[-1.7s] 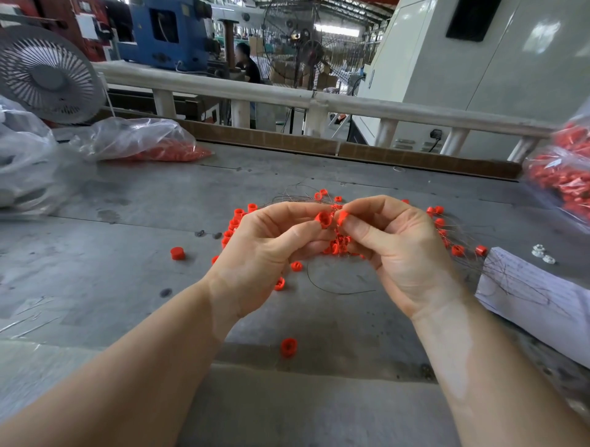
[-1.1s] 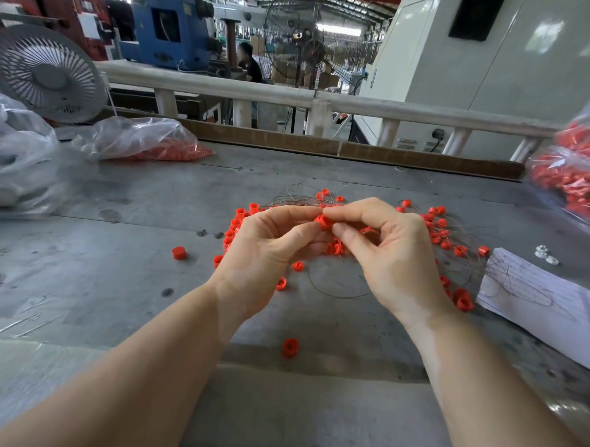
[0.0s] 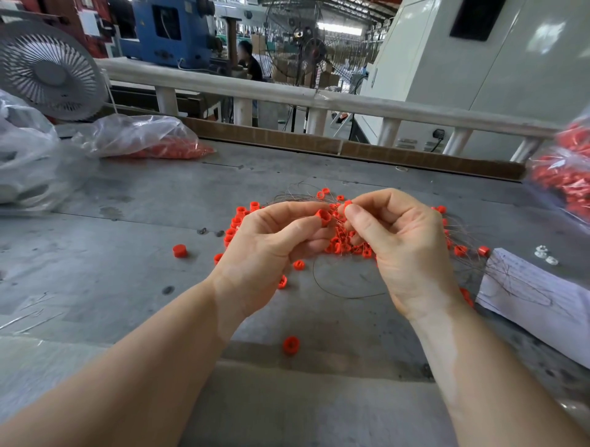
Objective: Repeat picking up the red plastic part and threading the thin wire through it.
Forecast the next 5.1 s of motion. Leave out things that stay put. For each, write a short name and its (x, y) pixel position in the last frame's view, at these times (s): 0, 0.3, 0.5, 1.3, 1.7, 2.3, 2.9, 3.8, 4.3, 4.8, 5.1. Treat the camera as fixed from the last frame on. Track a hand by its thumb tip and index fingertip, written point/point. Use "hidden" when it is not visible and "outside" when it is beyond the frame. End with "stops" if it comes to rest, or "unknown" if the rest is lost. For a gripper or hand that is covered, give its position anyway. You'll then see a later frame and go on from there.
small red plastic insert: (346, 208) (333, 211) (334, 212) (353, 203) (343, 205) (333, 215) (329, 217) stops
thin metal wire: (323, 288) (322, 290) (322, 290) (322, 287) (323, 288) (324, 289) (321, 288) (321, 290) (319, 290) (319, 290) (322, 303)
right hand: (344, 208)/(346, 210) (332, 219)/(335, 211) (332, 221)/(335, 212) (358, 210)/(350, 206) (342, 211)/(350, 208) (336, 216)/(334, 217) (327, 228)/(326, 225) (328, 226)/(327, 227) (325, 229)/(329, 227) (329, 222)/(330, 222) (331, 223)/(328, 224)

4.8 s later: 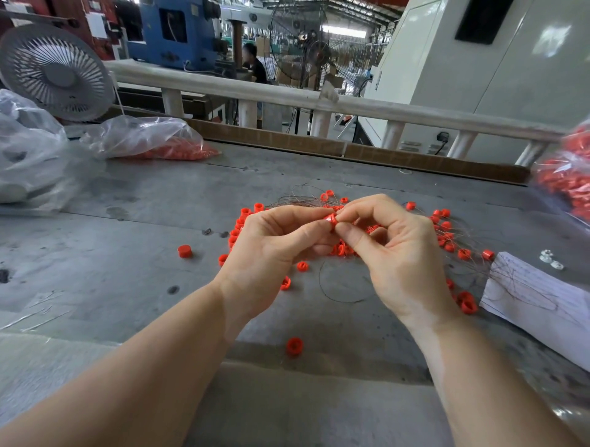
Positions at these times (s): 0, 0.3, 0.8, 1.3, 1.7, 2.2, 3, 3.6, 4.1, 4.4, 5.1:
red plastic cap: (330, 221) (330, 223) (332, 224) (331, 225) (332, 227) (333, 225) (341, 227) (337, 221) stops
thin metal wire: (323, 290) (325, 304) (326, 305) (328, 306) (333, 288) (334, 289) (338, 298) (338, 297) (335, 295) (335, 304) (336, 302)
left hand: (329, 227)/(340, 220) (329, 229)/(339, 223) (331, 230)/(341, 224) (331, 233)/(338, 225) (334, 235)/(336, 225) (334, 230)/(340, 226) (336, 230)/(351, 224) (332, 230)/(346, 219) (333, 230)/(337, 214) stops
right hand: (333, 223)/(334, 223) (335, 225)/(332, 225) (337, 225)/(332, 227) (336, 225)/(332, 227) (334, 227)/(333, 230) (328, 237)/(334, 227) (342, 231)/(345, 231) (338, 225)/(338, 222) (337, 219)/(332, 216) (336, 223)/(339, 213) (333, 223)/(338, 211)

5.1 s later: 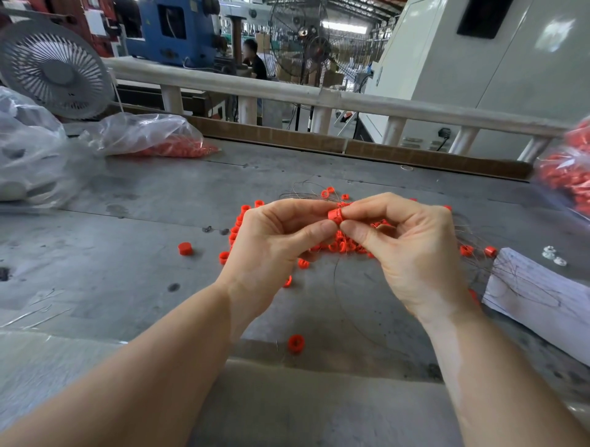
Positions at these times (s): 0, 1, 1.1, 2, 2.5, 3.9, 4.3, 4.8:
red plastic cap: (335, 216) (329, 220) (329, 220) (326, 214) (315, 212) (330, 212) (334, 212) (336, 213)
thin metal wire: (337, 300) (314, 301) (315, 300) (339, 212) (334, 213) hidden hidden hidden
left hand: (338, 228)/(343, 210) (331, 227)/(333, 215) (331, 228)/(334, 214) (326, 217)/(342, 205) (315, 213)/(330, 205) (324, 217)/(339, 202) (329, 223)/(343, 204) (326, 219)/(346, 207)
right hand: (334, 220)/(339, 208) (333, 227)/(328, 220) (335, 227)/(329, 220) (348, 212)/(339, 205) (345, 214)/(336, 210) (321, 219)/(329, 211) (329, 216)/(332, 209) (338, 213)/(336, 212)

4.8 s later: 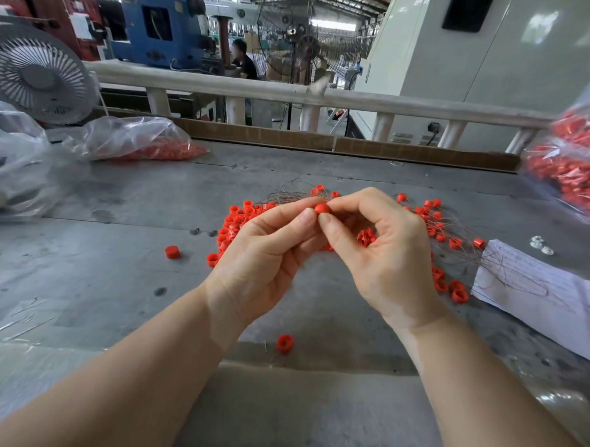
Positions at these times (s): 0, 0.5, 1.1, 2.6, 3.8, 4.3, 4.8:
thin metal wire: hidden hidden hidden hidden (353, 292) (336, 293) (311, 309)
left hand: (312, 217)/(331, 204) (318, 216)/(336, 204) (312, 214)/(335, 211) (333, 220)/(329, 206) (328, 218)/(332, 198) (329, 227)/(339, 205) (323, 216)/(330, 193)
right hand: (324, 211)/(323, 210) (319, 210)/(321, 212) (310, 216)/(320, 212) (333, 202)/(328, 212) (322, 214)/(328, 204) (322, 215)/(331, 213) (320, 222)/(319, 215)

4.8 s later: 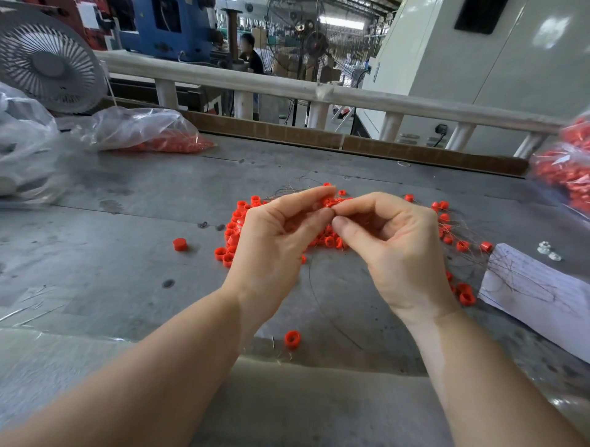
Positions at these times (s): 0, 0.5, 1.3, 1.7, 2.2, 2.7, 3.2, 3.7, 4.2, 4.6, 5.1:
red plastic cap: (330, 205) (336, 205) (339, 215) (347, 205) (345, 205) (342, 202) (338, 211) (334, 215) (328, 214) (333, 212) (348, 214)
thin metal wire: (318, 304) (304, 309) (280, 317) (275, 256) (268, 181) hidden hidden hidden hidden hidden (319, 260)
left hand: (333, 212)/(341, 189) (336, 217)/(343, 182) (343, 225)/(337, 198) (352, 224)/(337, 193) (348, 221)/(346, 196) (342, 219)/(342, 198) (353, 229)/(345, 200) (354, 229)/(343, 211) (335, 235)/(334, 219) (327, 221)/(340, 215) (323, 223)/(347, 208)
right hand: (330, 217)/(330, 210) (341, 206)/(338, 195) (348, 221)/(340, 216) (362, 208)/(352, 197) (360, 215)/(351, 197) (356, 213)/(348, 192) (342, 206)/(337, 201) (342, 209)/(338, 207) (318, 221)/(322, 214) (321, 215)/(321, 216) (326, 214)/(339, 215)

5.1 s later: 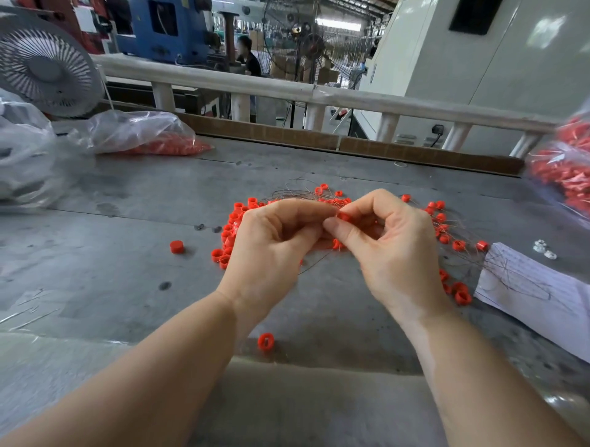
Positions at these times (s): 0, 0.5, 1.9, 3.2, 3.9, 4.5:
red plastic cap: (343, 218) (341, 224) (341, 219) (330, 207) (330, 208) (329, 211)
thin metal wire: (314, 264) (316, 266) (316, 260) hidden hidden (323, 199)
left hand: (318, 226)/(342, 211) (319, 235)/(331, 209) (308, 247)/(337, 215) (326, 222)/(328, 193) (333, 222)/(326, 181) (328, 219)/(323, 194)
right hand: (322, 217)/(334, 219) (326, 219)/(345, 230) (327, 215)/(344, 224) (337, 209)/(331, 193) (333, 220)/(341, 206) (333, 218)/(337, 211)

